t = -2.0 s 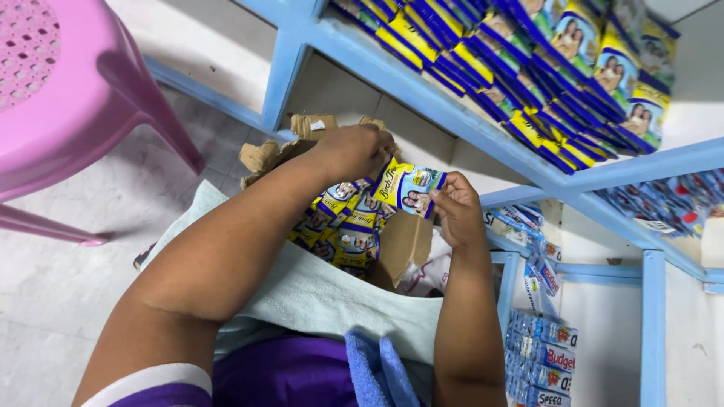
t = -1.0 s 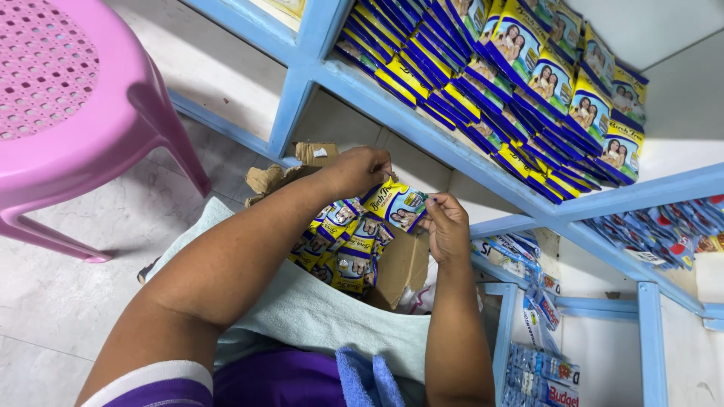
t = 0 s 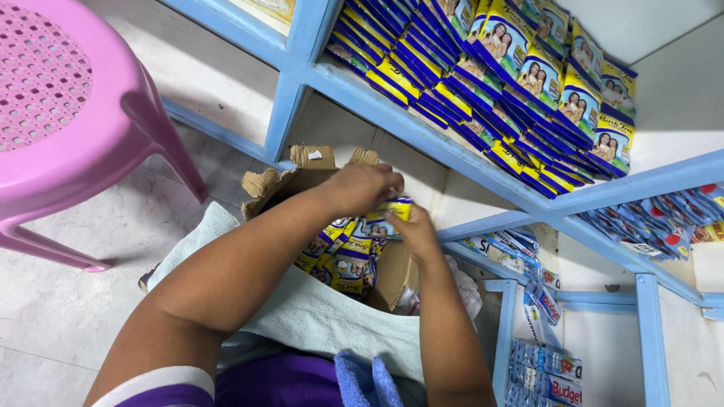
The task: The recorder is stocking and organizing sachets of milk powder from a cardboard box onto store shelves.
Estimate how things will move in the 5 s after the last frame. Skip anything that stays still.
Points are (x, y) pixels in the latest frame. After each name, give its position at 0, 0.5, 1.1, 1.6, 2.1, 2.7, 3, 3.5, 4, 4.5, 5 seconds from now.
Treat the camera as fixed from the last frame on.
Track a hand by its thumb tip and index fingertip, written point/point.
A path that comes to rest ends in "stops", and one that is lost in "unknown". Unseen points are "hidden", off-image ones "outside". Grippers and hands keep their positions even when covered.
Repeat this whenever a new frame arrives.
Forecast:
yellow and blue Birch Tree milk sachet: (387, 217) (417, 201) (413, 202) (400, 214) (403, 217) (403, 214) (398, 195) (397, 178) (471, 28) outside outside
left hand: (390, 198)/(395, 189) (392, 188)/(394, 176) (396, 204)/(399, 190) (400, 196)/(394, 193) (403, 192)/(396, 192) (400, 188)/(390, 188) (393, 170)/(387, 173) (385, 150)/(381, 153) (386, 171)/(384, 165) (386, 197)/(386, 193) (379, 202)/(384, 200)
right hand: (381, 218)/(383, 207) (418, 204)/(424, 184) (433, 196)/(427, 187) (418, 199)/(413, 197) (421, 202)/(416, 199) (431, 200)/(424, 196) (401, 213)/(395, 203) (410, 195)/(407, 191) (491, 64)/(488, 54) outside outside

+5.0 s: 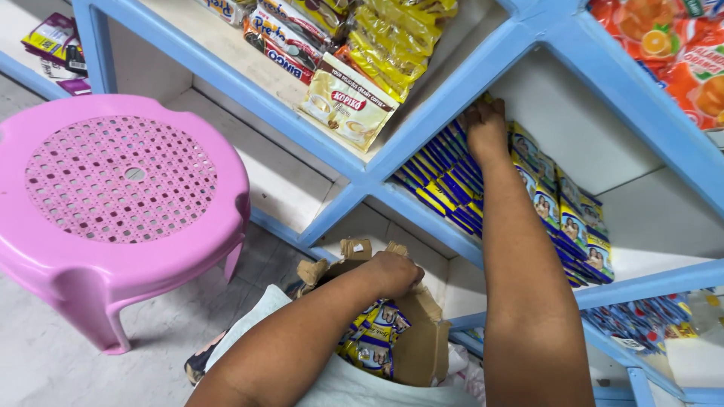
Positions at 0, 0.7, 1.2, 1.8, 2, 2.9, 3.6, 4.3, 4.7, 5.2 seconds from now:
yellow and blue Birch Tree twin sachet strip: hidden hidden hidden hidden hidden hidden hidden (402, 302) (424, 312) (436, 315)
left hand: (409, 285)/(411, 284) (402, 284)/(404, 281) (396, 281)/(400, 280) (395, 284)/(398, 279) (396, 284)/(397, 281) (391, 284)/(391, 281) (391, 287)/(394, 284) (399, 296)/(403, 285) (428, 292)/(427, 288) (444, 278)/(440, 273)
right hand: (472, 108)/(471, 101) (470, 114)/(470, 99) (470, 112)/(471, 99) (458, 111)/(459, 98) (467, 106)/(463, 97) (364, 284)/(368, 270) (351, 293)/(362, 277) (406, 302)/(407, 296) (447, 300)/(449, 290) (429, 319)/(428, 307)

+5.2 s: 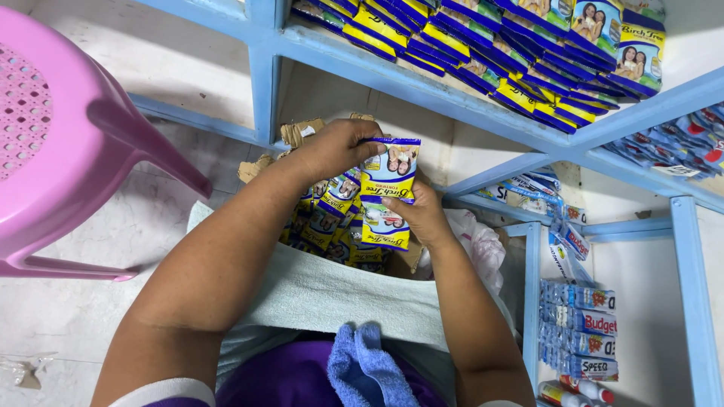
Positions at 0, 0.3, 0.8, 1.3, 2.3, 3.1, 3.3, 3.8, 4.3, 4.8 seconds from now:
yellow and blue Birch Tree twin sachet strip: (388, 194) (390, 199) (409, 191) (444, 171) (440, 168) (413, 175) (408, 174) (395, 153) (387, 202) (410, 175)
left hand: (383, 149)/(381, 143) (383, 145)/(379, 142) (382, 143)/(385, 136) (400, 191)/(401, 172) (390, 197)/(382, 190) (399, 180)/(393, 170) (397, 176)/(394, 165) (383, 144)/(384, 137) (380, 186)/(390, 164) (393, 174)/(391, 168)
right hand: (385, 200)/(384, 186) (387, 206)/(385, 187) (405, 198)/(404, 182) (446, 174)/(448, 156) (457, 163)/(454, 149) (424, 173)/(418, 163) (404, 185)/(405, 163) (396, 185)/(395, 174) (401, 210)/(398, 205) (431, 177)/(449, 162)

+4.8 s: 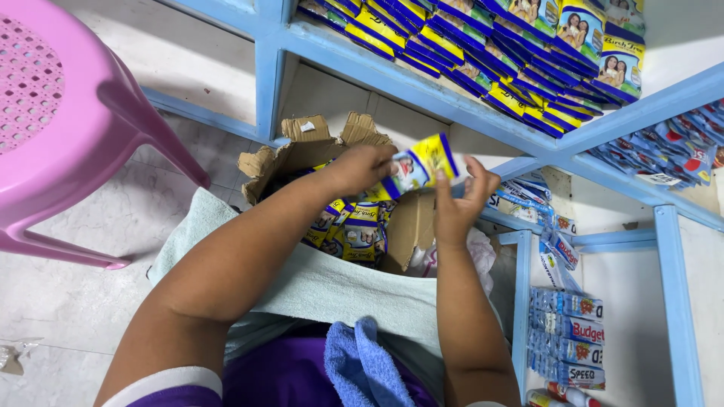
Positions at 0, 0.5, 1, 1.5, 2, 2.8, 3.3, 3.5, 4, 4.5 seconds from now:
yellow and blue Birch Tree twin sachet strip: (412, 172) (419, 167) (405, 179) (399, 189) (404, 190) (422, 178) (426, 169) (430, 172) (430, 182) (426, 184)
left hand: (395, 171)/(393, 165) (405, 168)/(412, 160) (405, 168)/(408, 163) (406, 171)/(405, 172) (408, 159)/(404, 171) (407, 184)/(409, 177) (409, 173)/(406, 178) (411, 184)/(414, 182) (406, 206)/(417, 197) (406, 205)/(416, 198)
right hand: (433, 175)/(450, 160) (432, 177)/(430, 163) (413, 189)/(411, 178) (417, 185)/(418, 172) (442, 176)/(432, 168) (473, 165)/(465, 153) (436, 181)/(435, 162) (450, 182)/(443, 161) (455, 195)/(441, 167) (448, 196)/(437, 168)

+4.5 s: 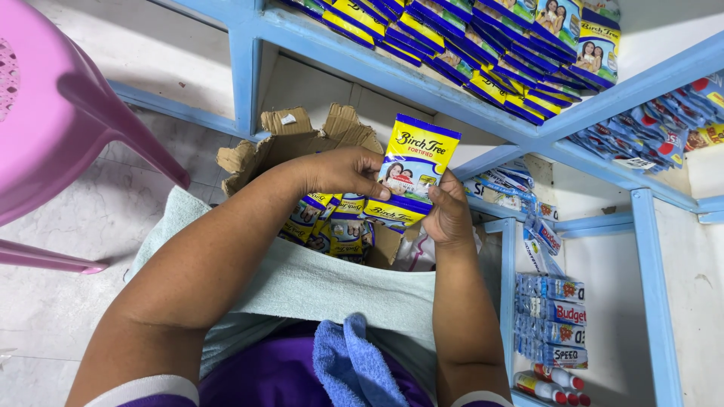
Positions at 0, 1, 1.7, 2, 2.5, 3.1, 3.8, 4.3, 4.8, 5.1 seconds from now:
yellow and blue Birch Tree twin sachet strip: (409, 176) (409, 170) (407, 167) (411, 164) (415, 163) (433, 118) (601, 15) (642, 33) (651, 60) (658, 73)
left hand: (390, 199)/(400, 191) (390, 179)/(396, 172) (387, 178)/(389, 164) (383, 175)/(403, 133) (394, 175)/(416, 159) (422, 108)/(446, 91) (553, 6)/outside (602, 6)/outside (603, 17)/outside (578, 81)/(606, 69)
right hand: (432, 188)/(420, 160) (435, 180)/(423, 158) (417, 176)/(422, 154) (427, 169)/(426, 150) (427, 166)/(424, 149) (384, 184)/(378, 162) (517, 108)/(506, 102) (562, 111)/(555, 109) (568, 112)/(565, 107) (575, 116)/(576, 102)

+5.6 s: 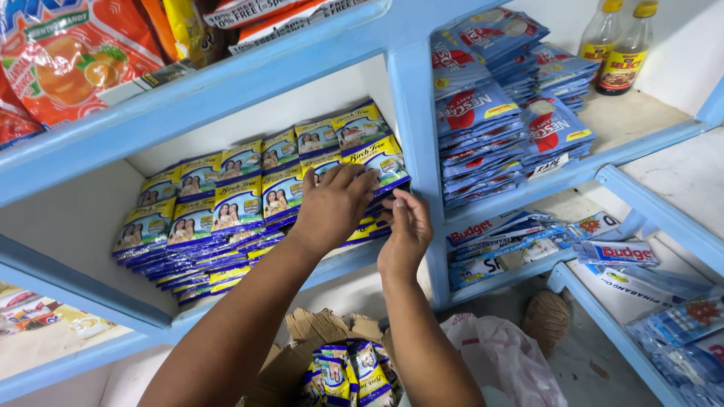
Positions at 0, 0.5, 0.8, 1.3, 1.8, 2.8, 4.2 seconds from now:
yellow and blue Birch Tree twin sachet strip: (369, 149) (364, 146) (355, 140) (363, 140) (362, 140) (321, 149) hidden
left hand: (369, 197)/(373, 173) (372, 193)/(372, 160) (366, 179)/(363, 150) (369, 188)/(374, 157) (379, 144)/(371, 115) (290, 278)/(289, 255) outside
right hand: (397, 202)/(396, 191) (384, 205)/(380, 188) (396, 205)/(388, 200) (361, 210)/(367, 186) (364, 212)/(368, 189) (379, 225)/(373, 218) outside

